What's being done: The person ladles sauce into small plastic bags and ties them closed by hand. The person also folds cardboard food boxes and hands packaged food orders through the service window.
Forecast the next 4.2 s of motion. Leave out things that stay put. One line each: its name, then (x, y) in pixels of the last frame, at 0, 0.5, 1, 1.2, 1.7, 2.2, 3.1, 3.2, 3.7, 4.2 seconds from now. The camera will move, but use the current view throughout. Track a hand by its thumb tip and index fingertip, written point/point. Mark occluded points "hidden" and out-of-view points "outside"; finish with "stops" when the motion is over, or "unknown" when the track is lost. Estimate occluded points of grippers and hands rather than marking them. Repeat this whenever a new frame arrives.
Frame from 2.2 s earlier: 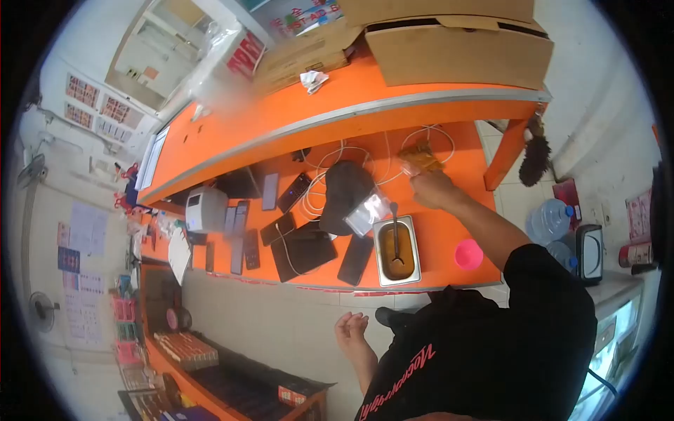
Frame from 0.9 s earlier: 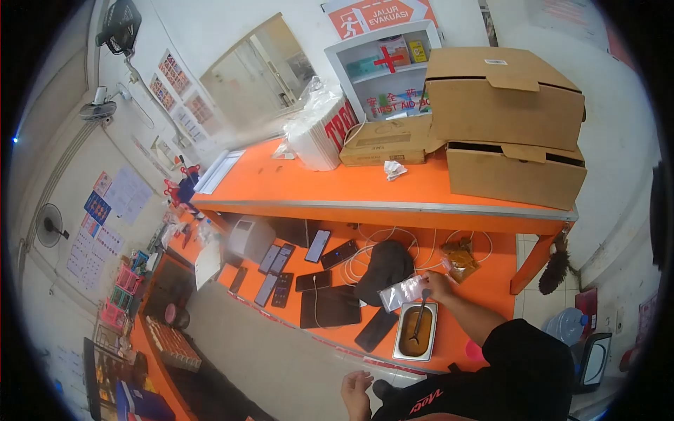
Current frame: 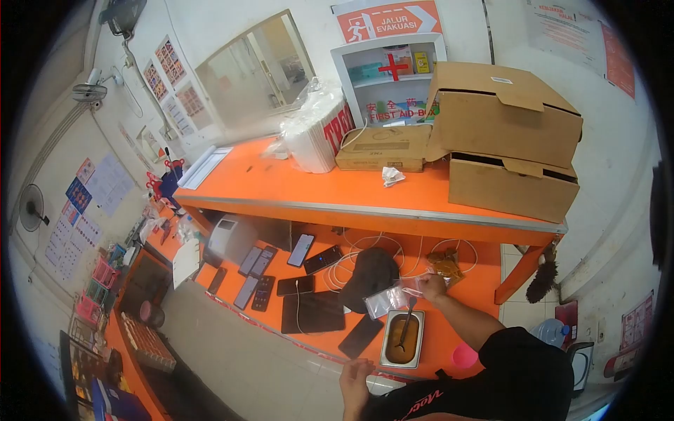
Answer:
small clear plastic sauce bag: (413, 284) (413, 265) (370, 337) (363, 342) (356, 337) (366, 352) (379, 355) (386, 358) (363, 359) (344, 368)
left hand: (363, 363)/(364, 361) (354, 360)/(354, 359) (372, 342)/(369, 339) (363, 345)/(363, 345) (359, 346)/(350, 345) (365, 352)/(369, 355) (383, 369)/(385, 362) (394, 369)/(393, 363) (352, 355)/(357, 357) (334, 369)/(338, 370)
right hand: (420, 279)/(421, 279) (420, 261)/(423, 260) (375, 334)/(375, 334) (372, 341)/(374, 340) (372, 339)/(374, 338) (371, 353)/(374, 353) (388, 355)/(394, 354) (391, 353)/(397, 353) (388, 364)/(381, 355) (423, 296)/(428, 291)

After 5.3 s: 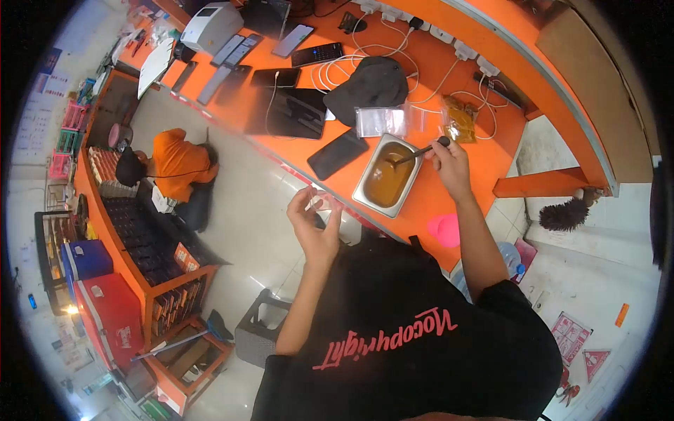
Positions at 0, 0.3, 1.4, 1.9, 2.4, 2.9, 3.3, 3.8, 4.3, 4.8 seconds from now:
small clear plastic sauce bag: (321, 203) (323, 202) (332, 198) (340, 186) (346, 177) (346, 171) (369, 169) (374, 174) stops
black-handled sauce ladle: (414, 155) (407, 169) (414, 165) (424, 158) (426, 157) (435, 152) (438, 137) (431, 134) (434, 133) (445, 134)
left hand: (339, 207)/(305, 190) (341, 207)/(309, 189) (347, 203)/(317, 184) (353, 191)/(326, 171) (358, 183)/(333, 161) (360, 180)/(333, 157) (383, 180)/(352, 146) (393, 181)/(359, 143) stops
right hand: (435, 143)/(430, 147) (428, 152)/(422, 157) (451, 145)/(446, 149) (463, 139)/(458, 143) (465, 139)/(459, 139) (478, 134)/(473, 137) (492, 114)/(485, 118) (486, 111)/(477, 113) (495, 109)/(485, 109) (509, 109)/(497, 108)

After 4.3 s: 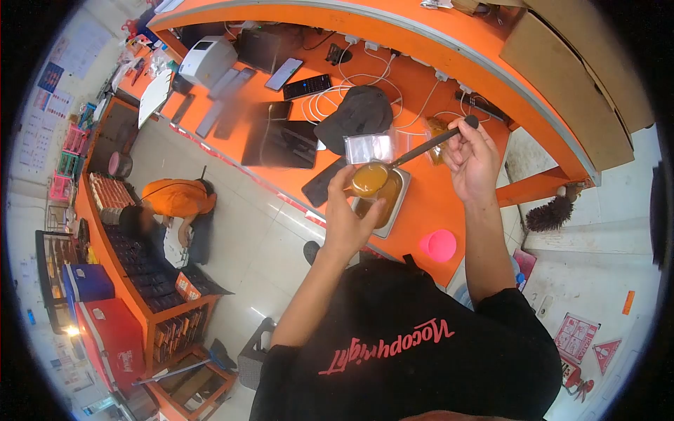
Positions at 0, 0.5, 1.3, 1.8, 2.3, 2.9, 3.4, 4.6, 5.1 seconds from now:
small clear plastic sauce bag: (363, 198) (364, 197) (366, 194) (366, 193) (364, 192) (338, 198) (325, 215) (258, 211) (151, 211)
black-handled sauce ladle: (412, 154) (419, 153) (431, 158) (430, 178) (428, 171) (416, 165) (391, 185) (391, 185) hidden
left hand: (380, 202)/(346, 167) (381, 201)/(346, 166) (383, 200)/(349, 164) (384, 198)/(352, 163) (381, 198)/(349, 165) (354, 205)/(321, 182) (346, 215)/(306, 196) (246, 208)/(250, 204) (147, 209)/(149, 208)
right hand: (466, 124)/(456, 126) (477, 122)/(466, 123) (485, 137)/(471, 133) (469, 176)/(464, 165) (472, 161)/(464, 155) (455, 144)/(449, 148) (414, 174)/(425, 166) (262, 206)/(264, 203) (149, 207)/(153, 204)

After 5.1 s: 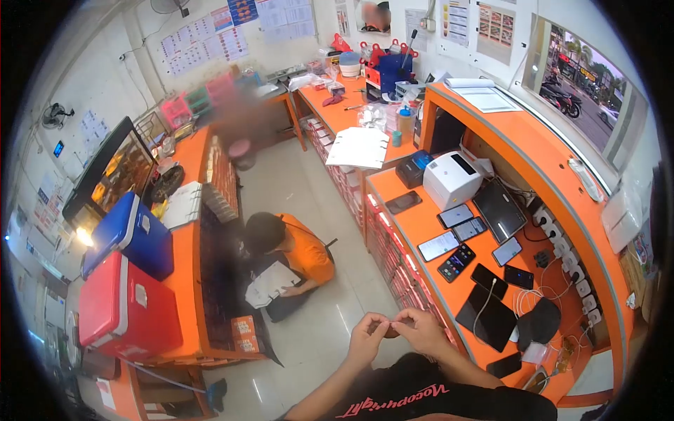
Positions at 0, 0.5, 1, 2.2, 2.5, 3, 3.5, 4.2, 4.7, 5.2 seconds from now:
small clear plastic sauce bag: (391, 328) (357, 222) (360, 150) (298, 94) (296, 85) (305, 74) (309, 69) (303, 69) (306, 73) (331, 41)
white and red food box in clear bag: hidden hidden (322, 84) (322, 84) (322, 84) (322, 84) (322, 84) (322, 81) (323, 73) (345, 30)
left hand: (387, 323)/(387, 322) (354, 221)/(355, 222) (358, 145)/(359, 146) (296, 96)/(297, 96) (295, 86)/(296, 86) (304, 75)/(304, 76) (309, 68)/(310, 69) (303, 66)/(304, 67) (309, 71)/(309, 72) (333, 38)/(333, 39)
right hand: (395, 325)/(396, 322) (359, 220)/(361, 221) (361, 151)/(363, 152) (301, 91)/(305, 92) (295, 83)/(298, 84) (304, 73)/(306, 73) (309, 69)/(310, 69) (314, 72)/(316, 72) (322, 62)/(325, 63) (344, 20)/(346, 18)

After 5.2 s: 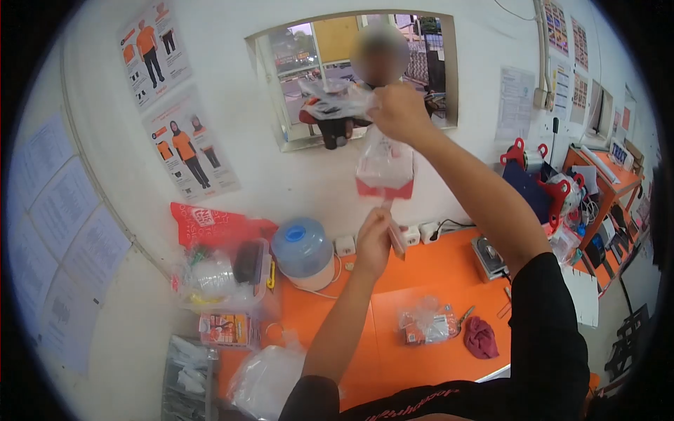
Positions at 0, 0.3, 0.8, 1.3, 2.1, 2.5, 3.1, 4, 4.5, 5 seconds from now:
small clear plastic sauce bag: (396, 236) (385, 199) (394, 214) (439, 362) (589, 363) (607, 342) (623, 326) (604, 310) (598, 312) (591, 328)
white and red food box in clear bag: (383, 160) (384, 133) (367, 105) hidden hidden hidden hidden hidden hidden hidden
stack of flat white cardboard box blanks: (582, 295) (582, 295) (582, 295) (582, 295) (582, 295) (582, 295) (584, 296) (571, 300) (573, 305) (576, 302)
left hand: (387, 219)/(390, 224) (375, 178)/(378, 179) (387, 189)/(391, 191) (431, 354)/(433, 354) (587, 358)/(584, 359) (603, 338)/(601, 338) (589, 322)/(592, 303) (569, 302)/(560, 297) (575, 300)/(566, 299) (582, 300)/(574, 295)
right hand: (370, 111)/(378, 102) (374, 79)/(379, 77) (374, 84)/(378, 78) (444, 366)/(447, 364) (592, 368)/(589, 370) (613, 347)/(612, 348) (624, 328)/(623, 331) (606, 306)/(604, 307) (601, 312)/(600, 314) (594, 329)/(592, 330)

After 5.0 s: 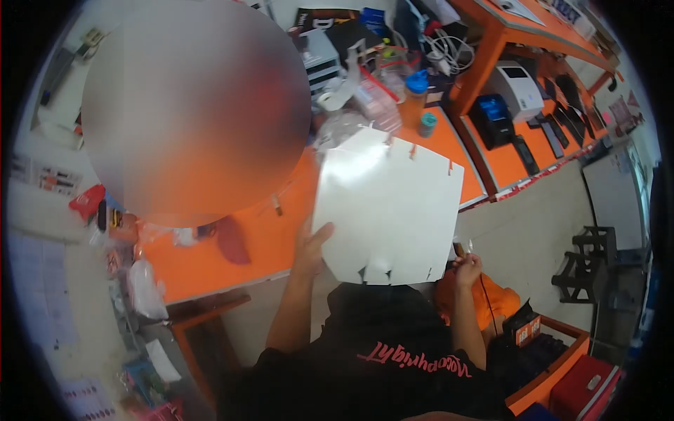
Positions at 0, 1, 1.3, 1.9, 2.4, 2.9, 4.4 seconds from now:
small clear plastic sauce bag: (462, 249) (444, 307) (458, 286) (499, 214) (549, 189) (611, 198) (589, 86)
stack of flat white cardboard box blanks: (388, 208) (288, 225) (288, 225) hidden hidden hidden hidden
left hand: (331, 225)/(330, 208) (245, 256)/(228, 256) (346, 235)/(347, 228) (490, 216)/(492, 214) (549, 180)/(546, 183) (611, 191)/(609, 194) (602, 128)/(601, 129)
right hand: (468, 253)/(466, 253) (452, 309)/(452, 308) (460, 292)/(462, 293) (505, 224)/(505, 225) (555, 196)/(554, 196) (616, 204)/(615, 205) (593, 93)/(592, 92)

